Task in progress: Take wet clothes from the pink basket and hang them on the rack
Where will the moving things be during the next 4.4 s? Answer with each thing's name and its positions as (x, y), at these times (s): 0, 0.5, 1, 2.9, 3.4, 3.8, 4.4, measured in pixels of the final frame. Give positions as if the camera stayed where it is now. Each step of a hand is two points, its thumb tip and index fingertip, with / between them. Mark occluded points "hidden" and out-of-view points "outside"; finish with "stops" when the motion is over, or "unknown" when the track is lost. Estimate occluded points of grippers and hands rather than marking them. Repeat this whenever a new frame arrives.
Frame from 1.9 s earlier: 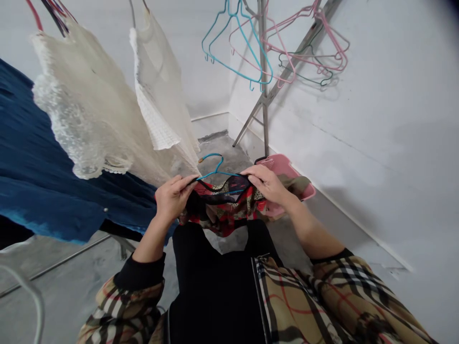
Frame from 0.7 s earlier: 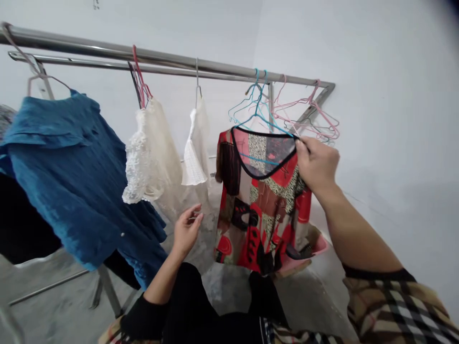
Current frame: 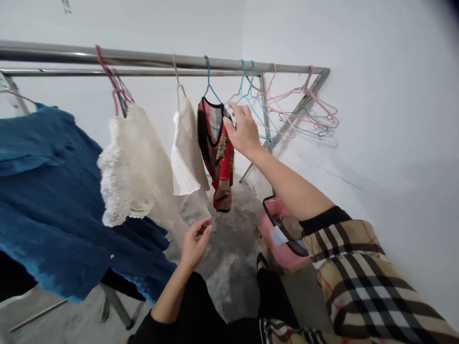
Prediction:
red patterned top: (217, 153) (211, 162) stops
khaki collared shirt: (293, 227) (293, 227) hidden (261, 229) (217, 252) (239, 245) (256, 266)
left hand: (212, 226)/(212, 220) (240, 222)/(237, 217) (249, 222)/(245, 220) unknown
right hand: (225, 118)/(226, 108) (285, 236)/(285, 230) unknown

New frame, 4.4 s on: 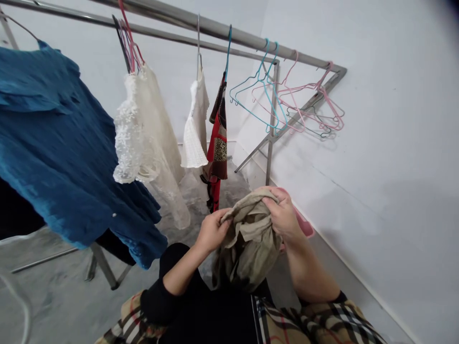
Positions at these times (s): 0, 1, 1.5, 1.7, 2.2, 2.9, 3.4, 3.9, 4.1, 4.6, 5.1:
khaki collared shirt: (250, 237) (213, 240) (213, 234) (218, 226) (223, 226) (230, 238) (217, 232) (223, 226) (224, 224) (222, 222) (222, 220)
turquoise hanger: (255, 88) (257, 84) (284, 153) (269, 225) (262, 238) (256, 218) (252, 212) (238, 198) (234, 195) (231, 189) (227, 185)
left hand: (231, 218)/(235, 211) (221, 208)/(216, 217) (212, 193)/(211, 200) (214, 188)/(214, 192) (224, 196)/(227, 197) (219, 213)/(225, 206) (214, 208)/(215, 199) (199, 201)/(197, 195) (193, 199)/(192, 194) (184, 193)/(182, 188) (183, 194)/(182, 189)
right hand: (259, 198)/(255, 193) (268, 93)/(263, 103) (284, 199)/(279, 201) (281, 227)/(274, 229) (264, 231)/(260, 239) (265, 207)/(262, 201) (240, 241)/(239, 234) (262, 229)/(257, 225) (263, 225)/(258, 221) (265, 223)/(262, 222) (268, 217)/(266, 217)

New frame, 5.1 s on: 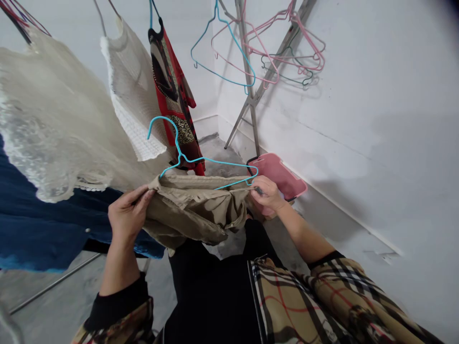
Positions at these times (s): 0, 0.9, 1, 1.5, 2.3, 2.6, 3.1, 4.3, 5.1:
khaki collared shirt: (201, 207) (203, 207) (203, 207) (208, 209) (209, 201) (227, 197) (265, 200) (212, 113) (199, 121)
turquoise hanger: (197, 170) (201, 174) (200, 174) (204, 176) (211, 176) (218, 165) (258, 158) (185, 9) hidden
left hand: (152, 192)/(151, 187) (158, 199)/(158, 194) (157, 199)/(157, 194) (163, 200)/(165, 194) (167, 188)/(169, 183) (170, 179)/(171, 175) (171, 179)/(173, 175) (195, 191)/(197, 185) (234, 185)/(232, 185)
right hand: (253, 189)/(250, 190) (260, 175)/(255, 167) (261, 174)/(259, 162) (263, 174)/(255, 170) (257, 178)/(252, 175) (278, 166)/(273, 171) (327, 163)/(322, 167) (211, 39)/(211, 57) (272, 192)/(274, 192)

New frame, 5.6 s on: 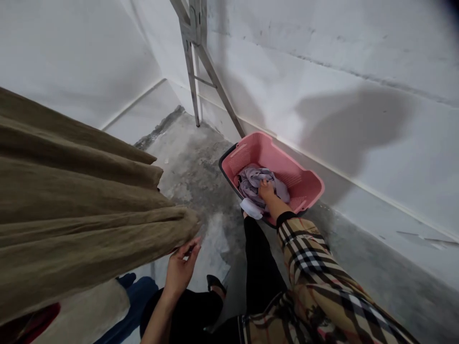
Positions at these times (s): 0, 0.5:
pale lavender shirt: (260, 185) (263, 194)
left hand: (200, 246)/(200, 239) (199, 261)/(201, 251)
right hand: (255, 191)/(257, 187) (265, 173)/(263, 171)

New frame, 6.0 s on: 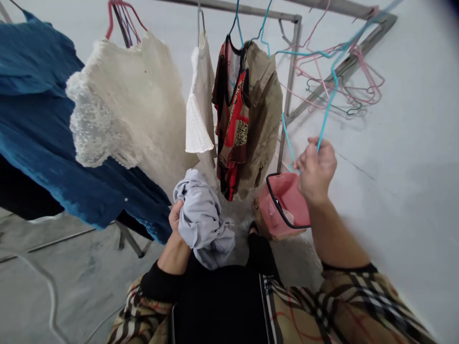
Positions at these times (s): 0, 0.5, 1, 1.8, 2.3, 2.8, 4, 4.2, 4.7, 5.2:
pale lavender shirt: (203, 220) (216, 220) (247, 228) (253, 229) (243, 223) (230, 212) (233, 226) (231, 228) (239, 222) (239, 218)
turquoise hanger: (316, 105) (260, 211) (275, 191) (265, 190) (269, 200) (284, 227) (269, 209) (274, 217) (244, 205) (237, 198)
right hand: (308, 142)/(305, 140) (239, 222)/(245, 209) (275, 206)/(274, 203) (263, 207)/(263, 207) (268, 209)/(270, 208) (314, 227)/(316, 248) (252, 232)/(255, 223) (251, 229)/(251, 219) (281, 221)/(279, 214) (283, 252)/(273, 246)

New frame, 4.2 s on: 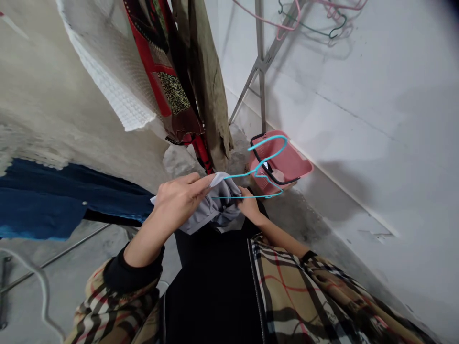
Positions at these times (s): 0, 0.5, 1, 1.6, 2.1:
pale lavender shirt: (212, 204) (217, 196) (213, 193) (234, 189) (296, 177)
turquoise hanger: (246, 183) (219, 178) (210, 173) (218, 170) (295, 88)
left hand: (208, 187)/(215, 178) (179, 182)/(183, 174) (178, 176)/(180, 169) (189, 174)/(190, 165) (196, 180)/(194, 166)
right hand: (237, 198)/(236, 189) (262, 184)/(260, 177) (262, 215)/(253, 211) (281, 181)/(274, 182) (374, 117)/(365, 112)

